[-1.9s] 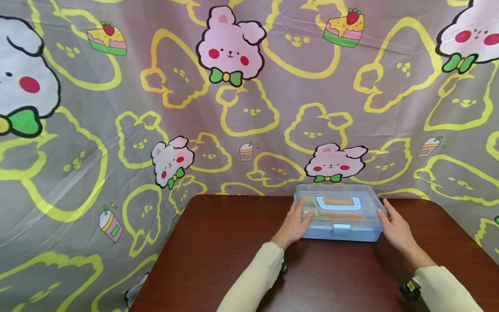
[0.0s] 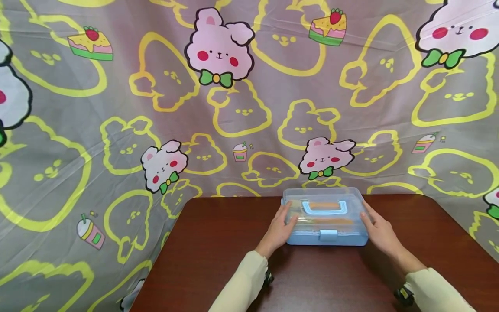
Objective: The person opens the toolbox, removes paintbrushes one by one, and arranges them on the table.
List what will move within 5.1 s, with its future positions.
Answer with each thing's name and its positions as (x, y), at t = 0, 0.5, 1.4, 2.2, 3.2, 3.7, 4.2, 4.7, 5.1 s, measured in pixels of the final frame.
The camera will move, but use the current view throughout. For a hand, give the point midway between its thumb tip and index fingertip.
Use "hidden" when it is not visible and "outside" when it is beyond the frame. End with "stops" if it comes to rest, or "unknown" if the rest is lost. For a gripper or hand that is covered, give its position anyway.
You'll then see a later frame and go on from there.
blue toolbox with clear lid: (325, 217) (320, 222) (309, 228) (302, 233) (293, 238) (290, 241) stops
right hand: (364, 207) (357, 211) (346, 219) (338, 223) (329, 229) (326, 233) stops

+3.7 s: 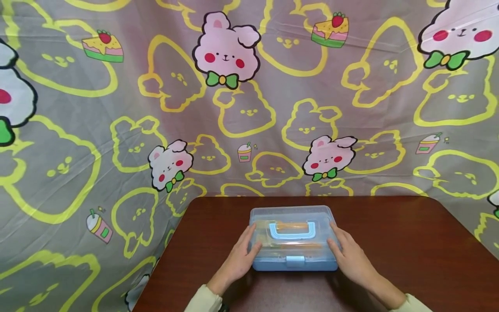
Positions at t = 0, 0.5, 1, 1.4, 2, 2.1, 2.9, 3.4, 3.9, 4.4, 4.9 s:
right hand: (329, 231) (329, 233) (329, 232) (329, 232) (325, 245) (323, 252) (306, 286) (299, 277) (301, 273) stops

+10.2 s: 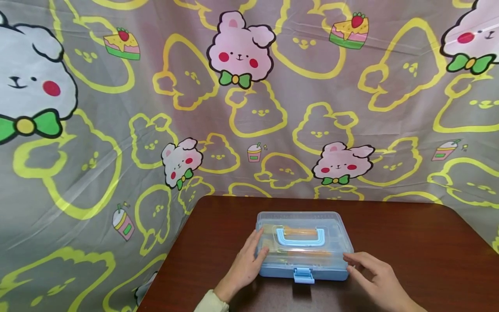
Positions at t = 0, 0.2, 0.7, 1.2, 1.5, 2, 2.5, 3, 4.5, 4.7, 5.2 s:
right hand: (345, 263) (351, 256) (348, 252) (349, 252) (349, 251) (348, 252) (348, 244) (347, 234) (345, 202) (345, 199) (344, 192)

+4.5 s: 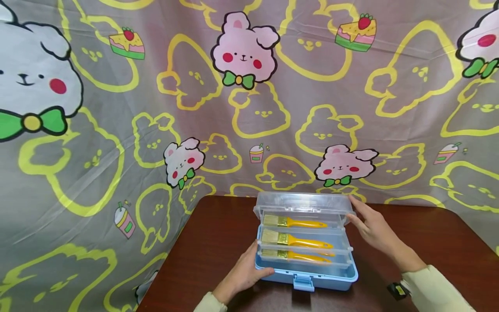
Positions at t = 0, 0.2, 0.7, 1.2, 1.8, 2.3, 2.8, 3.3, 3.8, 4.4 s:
right hand: (348, 206) (347, 203) (347, 196) (349, 196) (346, 202) (346, 200) (343, 201) (340, 205) (338, 210) (338, 216)

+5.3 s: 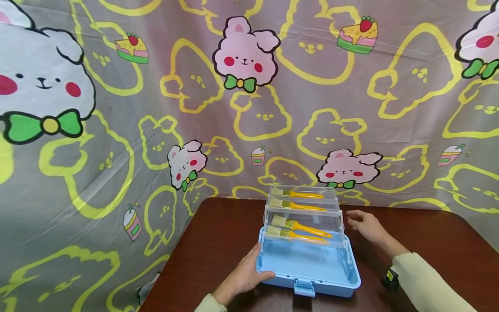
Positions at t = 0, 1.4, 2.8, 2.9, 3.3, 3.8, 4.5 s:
right hand: (348, 218) (315, 229) (315, 232) (315, 231) (314, 232) (315, 229) (322, 224)

